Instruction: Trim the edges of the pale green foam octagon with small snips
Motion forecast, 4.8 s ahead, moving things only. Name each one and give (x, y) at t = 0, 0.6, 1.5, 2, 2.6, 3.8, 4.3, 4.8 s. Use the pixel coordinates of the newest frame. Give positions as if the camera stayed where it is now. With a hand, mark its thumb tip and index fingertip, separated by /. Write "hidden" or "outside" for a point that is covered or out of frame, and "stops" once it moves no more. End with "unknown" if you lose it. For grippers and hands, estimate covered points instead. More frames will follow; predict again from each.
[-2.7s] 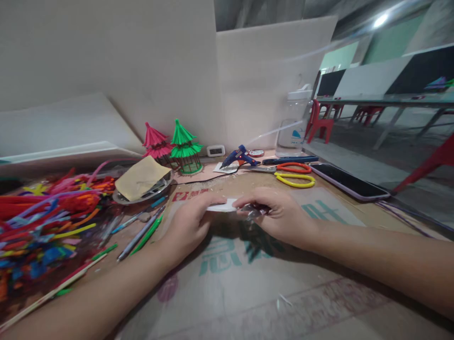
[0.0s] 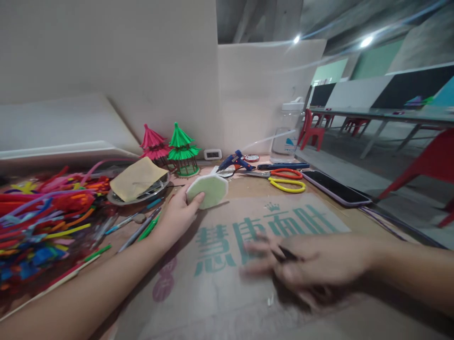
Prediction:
pale green foam octagon: (209, 191) (219, 202) (215, 200) (214, 201) (214, 201) (214, 200) (218, 198) (219, 201)
small metal snips: hidden (247, 193) (237, 195) (237, 199) (237, 196) (239, 189) (239, 187) (237, 191)
left hand: (204, 193)/(204, 182) (216, 204)/(215, 194) (205, 206)/(211, 200) (204, 207)/(211, 200) (205, 205)/(211, 200) (209, 200)/(209, 194) (208, 206)/(211, 201) (207, 209)/(212, 204)

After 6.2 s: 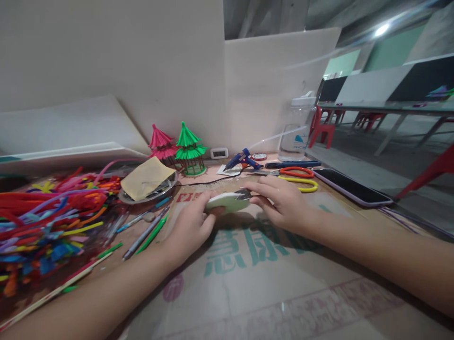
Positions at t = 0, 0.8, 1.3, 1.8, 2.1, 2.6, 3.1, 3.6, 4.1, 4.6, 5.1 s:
small metal snips: (245, 194) (247, 194) (248, 192) (248, 193) (248, 192) (245, 196) (252, 186) (245, 196) (247, 191) (245, 197) (258, 182)
left hand: (217, 209)/(222, 202) (215, 210)/(222, 201) (216, 208)/(220, 200) (216, 208)/(220, 199) (217, 208)/(220, 200) (214, 212)/(223, 201) (218, 205)/(220, 197) (216, 212)/(223, 203) (218, 209)/(222, 201) (216, 215)/(224, 206) (223, 203)/(221, 192)
right hand: (251, 198)/(242, 190) (253, 198)/(243, 190) (254, 196)/(244, 189) (254, 195)/(244, 190) (254, 195)/(244, 189) (253, 199)/(242, 193) (255, 192)/(244, 182) (252, 200)/(242, 192) (253, 196)/(243, 187) (253, 199)/(242, 195) (250, 187)/(247, 186)

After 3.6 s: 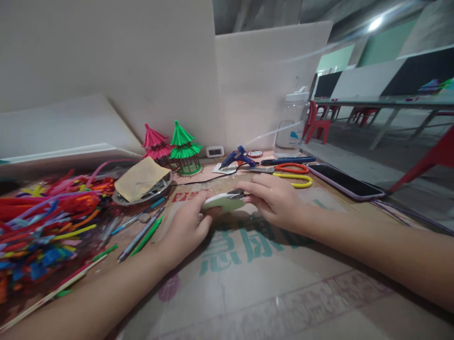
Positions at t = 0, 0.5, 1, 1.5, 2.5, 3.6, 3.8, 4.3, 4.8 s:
small metal snips: (239, 194) (241, 189) (239, 195) (253, 180) (242, 194) (252, 192) (255, 193) (242, 188) (240, 194)
left hand: (211, 211)/(218, 202) (212, 208)/(217, 200) (211, 214)/(219, 204) (218, 202)/(216, 191) (213, 205)/(218, 198) (218, 200)/(214, 193) (217, 199)/(215, 194) (212, 204)/(208, 204) (214, 204)/(210, 204)
right hand: (245, 197)/(236, 190) (247, 193)/(237, 185) (246, 197)/(236, 193) (244, 184)/(242, 184) (246, 197)/(233, 191) (241, 195)/(241, 199) (244, 195)/(243, 198) (248, 189)/(238, 184) (245, 194)/(235, 193)

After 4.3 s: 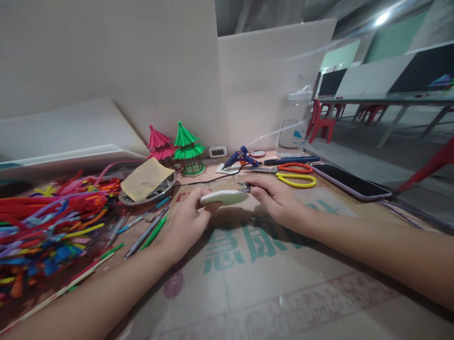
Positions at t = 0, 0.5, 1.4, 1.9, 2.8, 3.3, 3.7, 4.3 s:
small metal snips: (245, 188) (244, 193) (243, 195) (243, 199) (248, 180) (242, 197) stops
left hand: (216, 203)/(212, 204) (218, 203)/(213, 204) (217, 204)/(217, 202) (217, 207)/(219, 204) (219, 201)/(217, 194) (217, 208)/(223, 202) (216, 211)/(223, 206) (216, 212)/(223, 206)
right hand: (252, 188)/(241, 183) (248, 194)/(238, 193) (247, 196)/(237, 194) (246, 202)/(237, 199) (251, 184)/(243, 182) (246, 199)/(238, 196) (246, 203)/(237, 199) (245, 200)/(237, 200)

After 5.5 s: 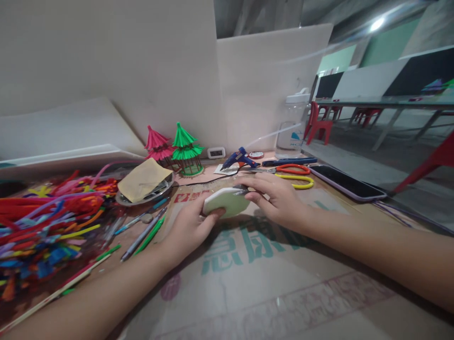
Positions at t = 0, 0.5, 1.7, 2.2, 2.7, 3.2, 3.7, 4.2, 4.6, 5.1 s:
small metal snips: (243, 188) (244, 190) (240, 195) (247, 180) (242, 195) (241, 199) (247, 194) (240, 205) (244, 189) (255, 193)
left hand: (220, 210)/(221, 202) (220, 211)/(223, 202) (222, 214)/(225, 208) (220, 206)/(218, 197) (212, 209)/(223, 199) (211, 210)/(222, 201) (213, 207)/(221, 200) (216, 211)/(228, 204) (218, 208)/(223, 200) (221, 204)/(219, 197)
right hand: (245, 194)/(235, 186) (245, 195)/(236, 187) (243, 202)/(233, 193) (249, 184)/(242, 184) (243, 202)/(237, 194) (243, 205)/(238, 198) (244, 200)/(239, 195) (241, 211)/(232, 202) (244, 194)/(238, 192) (242, 195)/(245, 199)

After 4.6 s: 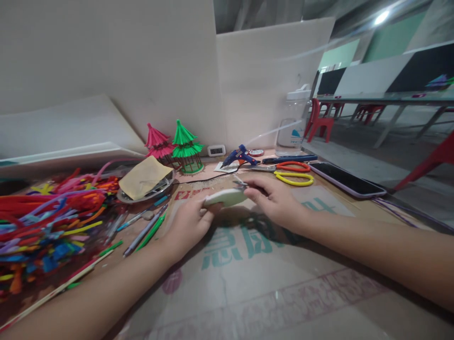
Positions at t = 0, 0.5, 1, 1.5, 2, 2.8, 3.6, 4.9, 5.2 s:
small metal snips: (243, 186) (255, 190) (244, 190) (242, 194) (248, 188) (243, 195) (242, 197) (256, 185) (255, 187)
right hand: (244, 191)/(237, 189) (242, 193)/(244, 196) (244, 194)/(240, 190) (243, 199)/(240, 194) (246, 191)/(241, 187) (244, 195)/(239, 196) (242, 201)/(235, 197) (244, 186)/(244, 191) (244, 188)/(243, 192)

